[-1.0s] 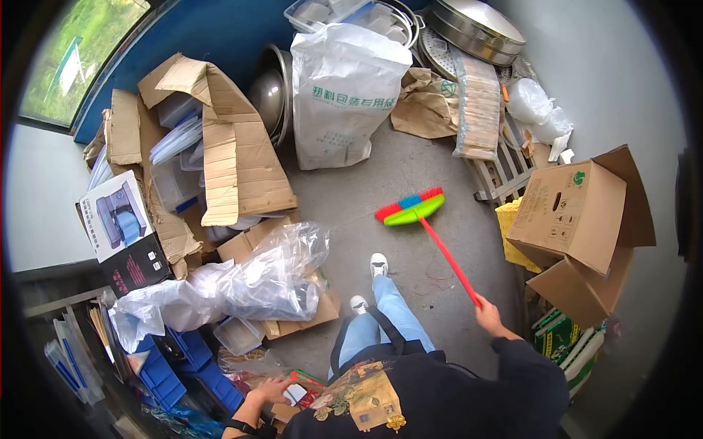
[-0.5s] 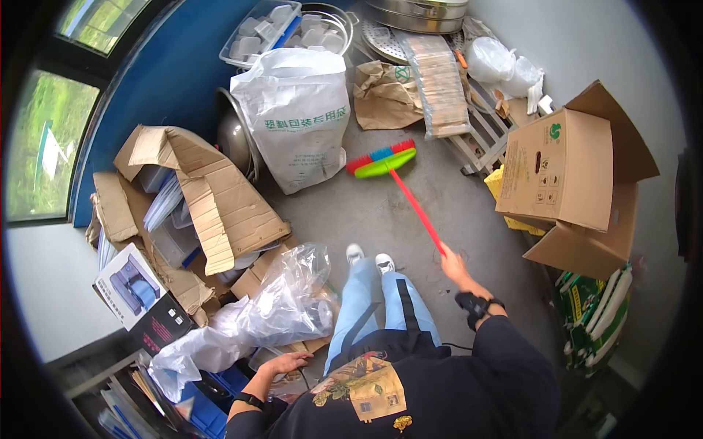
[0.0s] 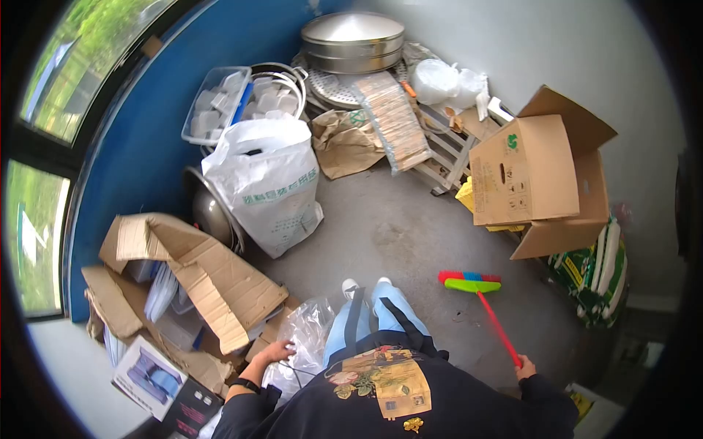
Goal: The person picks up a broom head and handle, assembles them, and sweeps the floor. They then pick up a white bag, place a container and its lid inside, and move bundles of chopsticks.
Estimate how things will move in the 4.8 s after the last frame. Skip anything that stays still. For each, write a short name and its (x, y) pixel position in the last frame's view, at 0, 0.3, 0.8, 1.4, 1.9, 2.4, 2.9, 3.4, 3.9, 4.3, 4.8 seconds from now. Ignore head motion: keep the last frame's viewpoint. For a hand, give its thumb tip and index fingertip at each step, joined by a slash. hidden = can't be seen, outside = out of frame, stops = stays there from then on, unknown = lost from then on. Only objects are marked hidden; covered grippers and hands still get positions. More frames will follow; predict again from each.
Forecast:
broom with red handle and green head: (482, 299) (473, 294) (481, 256) (460, 256) stops
wrapped bundles of chopsticks: hidden hidden hidden hidden hidden hidden (418, 158) (417, 158) (423, 153) (428, 146) (376, 96)
left hand: (296, 354)/(293, 347) (314, 264)/(316, 254) (325, 210)/(326, 205) (345, 167)/(349, 164) (362, 154)/(363, 155) (368, 173)/(368, 177) (366, 174)/(366, 177) (362, 175)/(363, 178) (357, 174)/(358, 177) (365, 161)/(367, 163) (376, 108)/(364, 108)
right hand: (517, 367)/(519, 356) (526, 333)/(528, 326) (557, 266)/(557, 268) (521, 211)/(522, 207) (431, 161)/(430, 162) (410, 157)/(416, 153) (415, 154)/(417, 160) (416, 153)/(420, 158) (426, 150)/(430, 152) (440, 142)/(435, 140) (390, 90)/(382, 100)

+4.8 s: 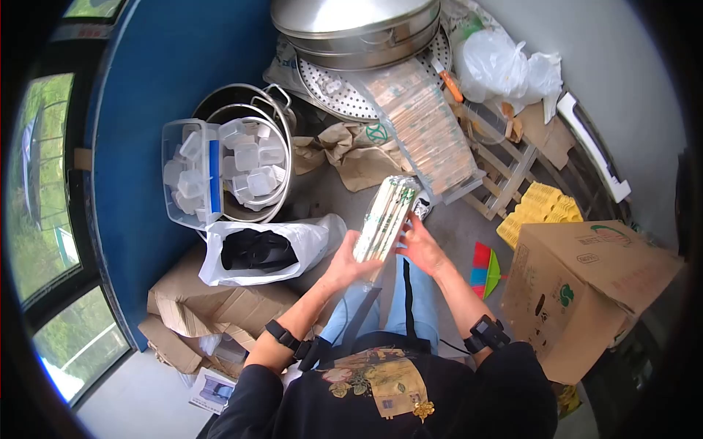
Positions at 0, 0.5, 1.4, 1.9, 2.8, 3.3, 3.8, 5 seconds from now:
wrapped bundles of chopsticks: (387, 219) (358, 262) (335, 315) (331, 301) (317, 267) (262, 348) (258, 352) (442, 423)
left hand: (382, 263)/(366, 242) (331, 284)/(337, 260) (339, 338)/(321, 292) (348, 313)/(333, 271) (232, 254)/(269, 214) (225, 329)/(211, 287) (219, 352)/(197, 308) (501, 415)/(499, 409)
right hand: (408, 232)/(399, 210) (381, 296)/(382, 248) (346, 329)/(349, 292) (344, 310)/(337, 279) (344, 305)/(355, 281) (417, 291)/(397, 271) (308, 370)/(304, 346) (436, 425)/(435, 421)

